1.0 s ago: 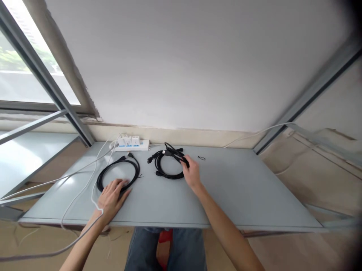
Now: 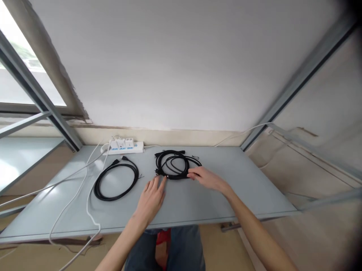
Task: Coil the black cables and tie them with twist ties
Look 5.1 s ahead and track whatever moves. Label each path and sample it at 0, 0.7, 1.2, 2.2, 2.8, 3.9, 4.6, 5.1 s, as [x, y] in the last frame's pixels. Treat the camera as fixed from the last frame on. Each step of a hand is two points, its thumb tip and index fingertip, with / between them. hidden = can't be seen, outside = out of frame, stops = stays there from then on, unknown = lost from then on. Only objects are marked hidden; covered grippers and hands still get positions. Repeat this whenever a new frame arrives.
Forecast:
thin black coiled cable: [178, 166] [196, 139] [177, 138] [160, 155] [162, 157] [168, 155] [163, 161] [163, 161]
left hand: [163, 190]/[166, 177] [188, 186]/[187, 184] [181, 172]/[184, 162] [154, 156]/[155, 166] [148, 156]/[143, 167] [154, 155]/[142, 144] [174, 171]/[174, 166] [171, 168]/[173, 167]
right hand: [187, 174]/[195, 181] [219, 145]/[211, 156] [188, 147]/[187, 156] [185, 153]/[179, 154] [176, 156]/[175, 159] [184, 154]/[182, 159] [175, 161]/[177, 168] [176, 156]/[177, 166]

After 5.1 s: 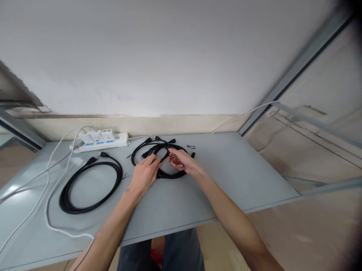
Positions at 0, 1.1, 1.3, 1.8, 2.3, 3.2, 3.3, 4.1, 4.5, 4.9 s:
black twist tie: [168, 154] [163, 154] [167, 147] [163, 155] [162, 156] [159, 159] [160, 159] [164, 151] [172, 148] [180, 144]
left hand: [162, 164]/[165, 162] [157, 161]/[161, 158] [157, 161]/[162, 157] [155, 161]/[159, 157] [152, 161]/[158, 157] [151, 160]/[156, 157] [151, 161]/[156, 157] [156, 163]/[160, 160] stops
right hand: [167, 148]/[169, 160] [161, 161]/[169, 163] [166, 145]/[169, 158] [161, 155]/[165, 160] [164, 166]/[165, 168] [158, 160]/[164, 164] [158, 161]/[165, 165] [165, 157]/[168, 158] [163, 155]/[164, 158] [169, 154]/[164, 150]

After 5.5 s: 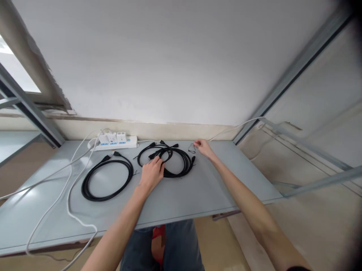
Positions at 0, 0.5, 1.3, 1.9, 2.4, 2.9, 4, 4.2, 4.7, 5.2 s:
thin black coiled cable: [154, 155] [154, 154] [152, 155] [153, 155] [196, 169] [212, 182] [168, 179] [150, 167] [153, 154] [154, 154]
black twist tie: [135, 157] [135, 157] [135, 157] [135, 157] [175, 165] [193, 189] [180, 202] [165, 189] hidden hidden
left hand: [164, 163]/[162, 164] [164, 162]/[159, 167] [163, 162]/[158, 167] [163, 162]/[158, 167] [199, 192]/[201, 193] [202, 215]/[217, 205] [158, 162]/[160, 154] [139, 149]/[141, 155] [148, 148]/[146, 139] [162, 159]/[160, 161]
right hand: [194, 143]/[195, 145] [198, 146]/[198, 147] [197, 149]/[196, 151] [199, 146]/[196, 145] [213, 168]/[209, 169] unknown

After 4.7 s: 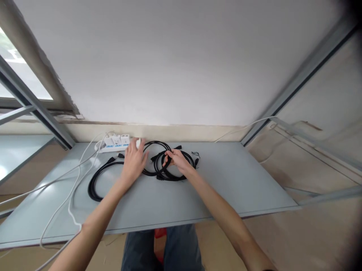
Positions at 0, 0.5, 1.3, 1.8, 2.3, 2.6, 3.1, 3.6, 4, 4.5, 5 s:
thin black coiled cable: [155, 157] [156, 157] [159, 163] [157, 162] stops
left hand: [149, 151]/[148, 142] [164, 162]/[162, 163] [169, 172]/[168, 169] [167, 170]/[167, 167] [168, 171]/[167, 169] stops
right hand: [164, 150]/[166, 154] [173, 149]/[171, 147] [173, 166]/[174, 168] [171, 166]/[170, 167] [171, 165]/[171, 165] [170, 165]/[172, 169] [171, 163]/[171, 165] [173, 165]/[171, 166] [175, 167]/[172, 171] [171, 164]/[172, 168] [171, 167]/[171, 168]

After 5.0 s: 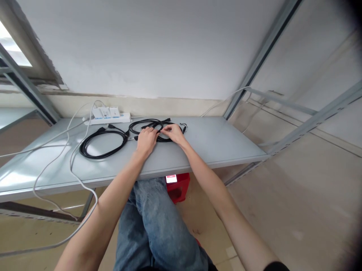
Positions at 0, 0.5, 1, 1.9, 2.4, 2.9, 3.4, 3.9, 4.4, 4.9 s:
black twist tie: [160, 131] [161, 130] [161, 130] [161, 129] [162, 129] [160, 132] [159, 132] [160, 132] [162, 128] [186, 122]
left hand: [159, 133]/[158, 135] [159, 133]/[157, 135] [159, 134]/[158, 136] [159, 132]/[157, 134] [159, 133]/[158, 129] [158, 133]/[157, 131] [157, 133]/[155, 131] [155, 132]/[153, 131] [152, 133]/[151, 131] [158, 130]/[155, 135]
right hand: [161, 131]/[161, 132] [162, 130]/[162, 132] [163, 131]/[162, 132] [160, 127]/[161, 133] [161, 130]/[162, 132] [161, 132]/[161, 133] [160, 132]/[160, 133] [159, 131]/[159, 133] [164, 126]/[164, 128] [188, 122]/[187, 123]

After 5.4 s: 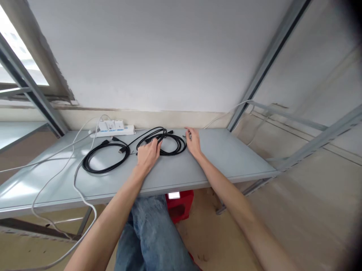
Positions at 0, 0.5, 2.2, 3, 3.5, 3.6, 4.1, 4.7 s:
thin black coiled cable: [150, 138] [161, 137] hidden [209, 143] [214, 144] [211, 142] [213, 143] [214, 147]
left hand: [162, 144]/[157, 147] [175, 155]/[170, 158] [168, 154]/[167, 153] [165, 145]/[166, 146] [167, 149]/[167, 150] [170, 152]/[169, 153] [171, 151]/[171, 151] [185, 144]/[183, 133]
right hand: [187, 131]/[183, 129] [179, 135]/[175, 133] unknown

